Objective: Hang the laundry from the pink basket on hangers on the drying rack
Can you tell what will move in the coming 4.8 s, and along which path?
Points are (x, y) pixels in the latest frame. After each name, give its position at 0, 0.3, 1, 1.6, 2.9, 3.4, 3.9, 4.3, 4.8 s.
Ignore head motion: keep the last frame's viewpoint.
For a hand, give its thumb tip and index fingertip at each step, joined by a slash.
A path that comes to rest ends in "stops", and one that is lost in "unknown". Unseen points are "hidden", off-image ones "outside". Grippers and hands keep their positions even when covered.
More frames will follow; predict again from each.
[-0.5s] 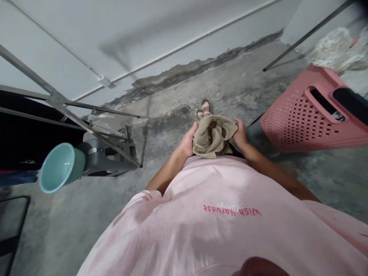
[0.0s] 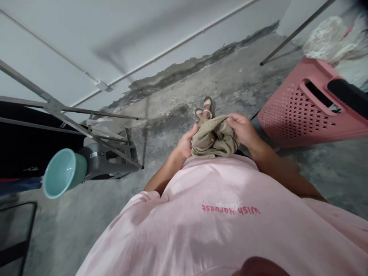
left hand: (199, 123)/(212, 127) (200, 130)/(206, 127) (201, 138)/(209, 132) (202, 139)/(206, 134) (203, 143)/(209, 136) stops
right hand: (224, 119)/(224, 123) (234, 114)/(234, 119) (232, 113)/(233, 118) (220, 128)/(220, 124) (224, 123)/(225, 127) (218, 129)/(220, 129) (217, 130)/(219, 130) (219, 129)/(219, 130) (216, 130)/(217, 134)

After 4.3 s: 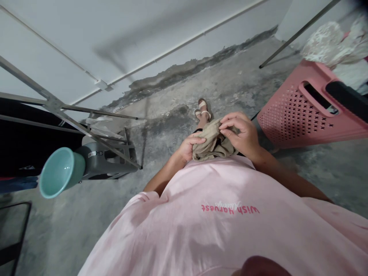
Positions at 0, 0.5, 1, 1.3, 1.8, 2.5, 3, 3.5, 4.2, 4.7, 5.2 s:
khaki shirt: (213, 142) (212, 142) (212, 142) (214, 141) (213, 142) (215, 141) (213, 141) (217, 139) (208, 149) (207, 149) (210, 147)
left hand: (205, 141)/(209, 136) (205, 142)/(209, 136) (204, 142)/(209, 136) (203, 142)/(208, 136) (204, 142)/(209, 135) (204, 142)/(208, 136) (204, 142)/(208, 136) (204, 142)/(208, 136) (197, 147)/(202, 138) (195, 148)/(197, 139) (199, 146)/(203, 137)
right hand: (221, 129)/(220, 130) (218, 130)/(218, 134) (221, 126)/(222, 130) (227, 121)/(228, 126) (220, 130)/(220, 128) (224, 123)/(226, 128) (219, 129)/(220, 130) (241, 113)/(239, 116) unknown

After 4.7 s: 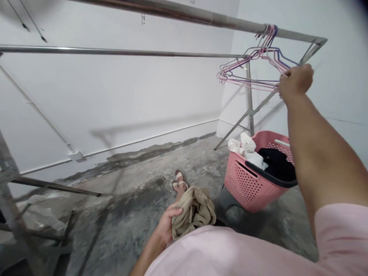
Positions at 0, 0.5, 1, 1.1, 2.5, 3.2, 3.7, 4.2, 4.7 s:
khaki shirt: (194, 211) (196, 210) (190, 202) (186, 198) (182, 194) (187, 197) (187, 166) (195, 157) (204, 175)
white wire hanger: (262, 63) (250, 55) (234, 114) (212, 137) (208, 193) (210, 197) (208, 171) (207, 165) (206, 166)
left hand: (183, 212)/(184, 202) (186, 210)/(189, 201) (180, 198)/(183, 190) (176, 195)/(179, 186) (171, 185)/(170, 182) (182, 193)/(182, 192) (196, 201)/(193, 184) (186, 200)/(186, 194) (185, 203)/(188, 197)
right hand: (282, 73)/(284, 84) (261, 71)/(255, 75) (232, 146)/(234, 145) (215, 168)/(217, 160) (215, 192)/(209, 192) (208, 197)/(203, 194) (212, 165)/(209, 162) (213, 162)/(217, 167) (207, 155)/(211, 160)

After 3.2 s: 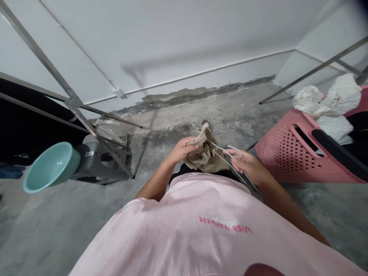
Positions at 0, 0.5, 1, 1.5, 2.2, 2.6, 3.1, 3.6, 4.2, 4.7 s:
khaki shirt: (204, 152) (213, 119) (227, 110) (231, 136) (233, 144) (231, 148) (226, 146) (225, 142) (226, 145) (222, 145)
white wire hanger: (231, 159) (241, 135) (243, 128) (240, 128) (240, 124) (240, 130) (236, 126) (238, 123) (237, 127) (233, 124)
left hand: (199, 147)/(201, 145) (213, 158)/(215, 140) (204, 153)/(205, 148) (202, 155)/(206, 150) (205, 156)/(210, 150) (201, 154)/(201, 154) (192, 147)/(191, 145) (203, 159)/(204, 153) (202, 154)/(198, 146) (190, 144)/(191, 144)
right hand: (229, 159)/(223, 153) (251, 126)/(247, 120) (255, 123)/(259, 131) (251, 110)/(253, 119) (265, 98)/(264, 108) (276, 97)/(265, 111) (271, 100)/(260, 112) (249, 109)/(249, 115) (257, 107)/(253, 115) (251, 106)/(250, 114)

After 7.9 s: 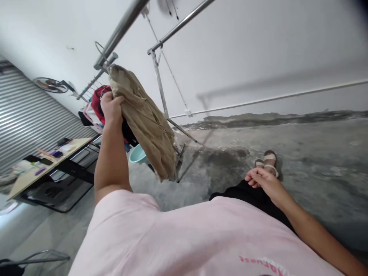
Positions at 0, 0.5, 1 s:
right hand: (247, 170)/(248, 176) (245, 176)/(246, 181) (244, 179)/(247, 184)

